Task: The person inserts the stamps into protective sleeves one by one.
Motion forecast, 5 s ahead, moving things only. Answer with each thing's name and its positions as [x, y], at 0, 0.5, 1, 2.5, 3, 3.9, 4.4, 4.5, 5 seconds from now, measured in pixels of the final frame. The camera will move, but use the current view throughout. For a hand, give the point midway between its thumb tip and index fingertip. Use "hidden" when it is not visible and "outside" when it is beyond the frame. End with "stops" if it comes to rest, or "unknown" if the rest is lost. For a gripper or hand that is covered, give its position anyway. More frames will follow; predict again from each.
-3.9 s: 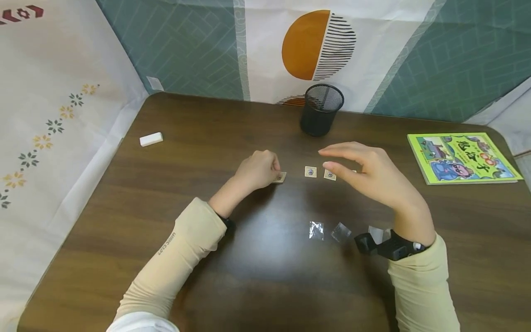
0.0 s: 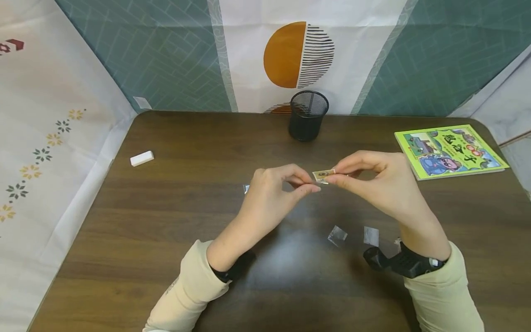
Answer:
beige stamp with blue emblem: [323, 175] [323, 173] [326, 174] [331, 184] [335, 182] [336, 187] [340, 188] stops
clear plastic stamp sleeve: [313, 184] [311, 180] [314, 181] [319, 185] [323, 186] [324, 187] [327, 189] stops
left hand: [313, 187] [311, 182] [315, 184] [317, 190] [320, 191] [321, 193] [322, 194] stops
right hand: [332, 176] [331, 177] [332, 180] [334, 187] [334, 185] [337, 191] [339, 191] stops

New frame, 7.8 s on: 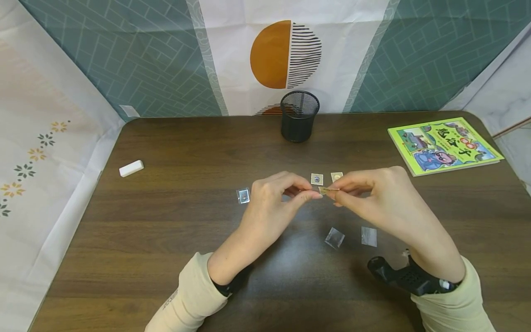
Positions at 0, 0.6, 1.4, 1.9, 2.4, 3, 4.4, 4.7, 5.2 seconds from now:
beige stamp with blue emblem: [327, 191] [327, 193] [329, 196] [329, 193] [330, 194] [325, 185] [314, 180] [312, 183] [309, 182]
clear plastic stamp sleeve: [317, 190] [318, 191] [322, 192] [323, 191] [322, 193] [321, 185] [313, 180] [311, 183] [308, 182]
right hand: [328, 192] [330, 196] [336, 197] [335, 196] [334, 200] [328, 182] [328, 172] [323, 178] [324, 182]

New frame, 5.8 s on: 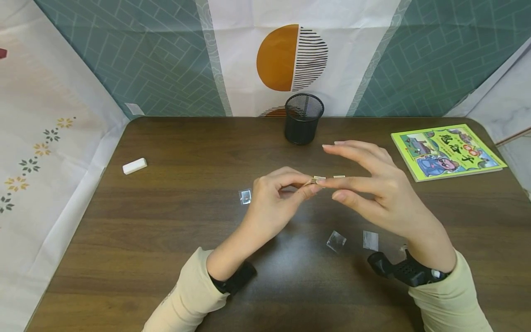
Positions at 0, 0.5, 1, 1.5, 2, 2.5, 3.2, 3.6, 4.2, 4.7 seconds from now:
beige stamp with blue emblem: [312, 184] [316, 185] [316, 184] [317, 179] [311, 185] [298, 182] [292, 182] stops
clear plastic stamp sleeve: [311, 184] [315, 185] [316, 185] [317, 179] [311, 185] [298, 183] [292, 182] stops
left hand: [319, 187] [321, 190] [319, 191] [315, 185] [305, 182] [293, 182] [283, 180] [284, 179] [329, 228] [332, 238]
right hand: [328, 192] [330, 188] [326, 183] [323, 180] [316, 183] [327, 182] [350, 190] [345, 183] [329, 174] [320, 177]

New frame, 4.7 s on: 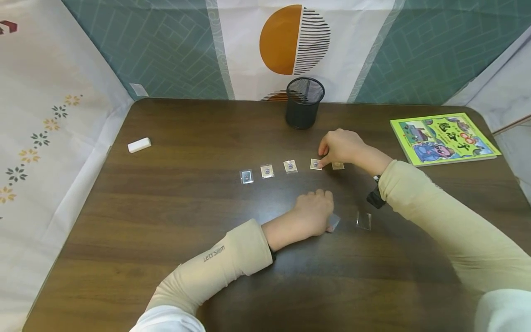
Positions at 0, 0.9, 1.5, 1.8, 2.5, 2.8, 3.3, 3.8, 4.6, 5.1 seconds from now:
beige stamp with blue emblem: [316, 164] [316, 166] [330, 153] [345, 139] [343, 144] [326, 153] [319, 160] [318, 163] [314, 167] [311, 164]
clear plastic stamp sleeve: [333, 222] [328, 208] [325, 196] [314, 163] [317, 167] [317, 166] [314, 165] stops
left hand: [327, 218] [338, 220] [327, 193] [314, 163] [317, 172] [317, 173] [314, 171] stops
right hand: [318, 161] [317, 164] [330, 155] [347, 141] [349, 149] [333, 160] [326, 166] [327, 168] [320, 174] [317, 172]

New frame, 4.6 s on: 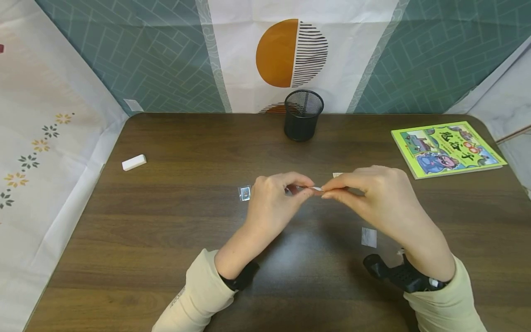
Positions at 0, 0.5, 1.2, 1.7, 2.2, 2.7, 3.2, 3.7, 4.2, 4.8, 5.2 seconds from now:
beige stamp with blue emblem: [317, 189] [314, 187] [318, 193] [316, 188] [316, 189] [322, 184] [321, 184] [315, 187] [313, 187] [315, 167] [318, 178]
clear plastic stamp sleeve: [314, 188] [313, 187] [317, 193] [315, 188] [315, 189] [322, 184] [321, 184] [315, 187] [313, 187] [315, 167] [318, 178]
left hand: [313, 189] [314, 191] [317, 194] [315, 188] [315, 188] [319, 185] [319, 187] [318, 190] [311, 187] [313, 164] [313, 174]
right hand: [323, 193] [319, 191] [324, 197] [322, 195] [321, 197] [324, 180] [323, 184] [320, 189] [332, 179] [373, 205] [374, 212]

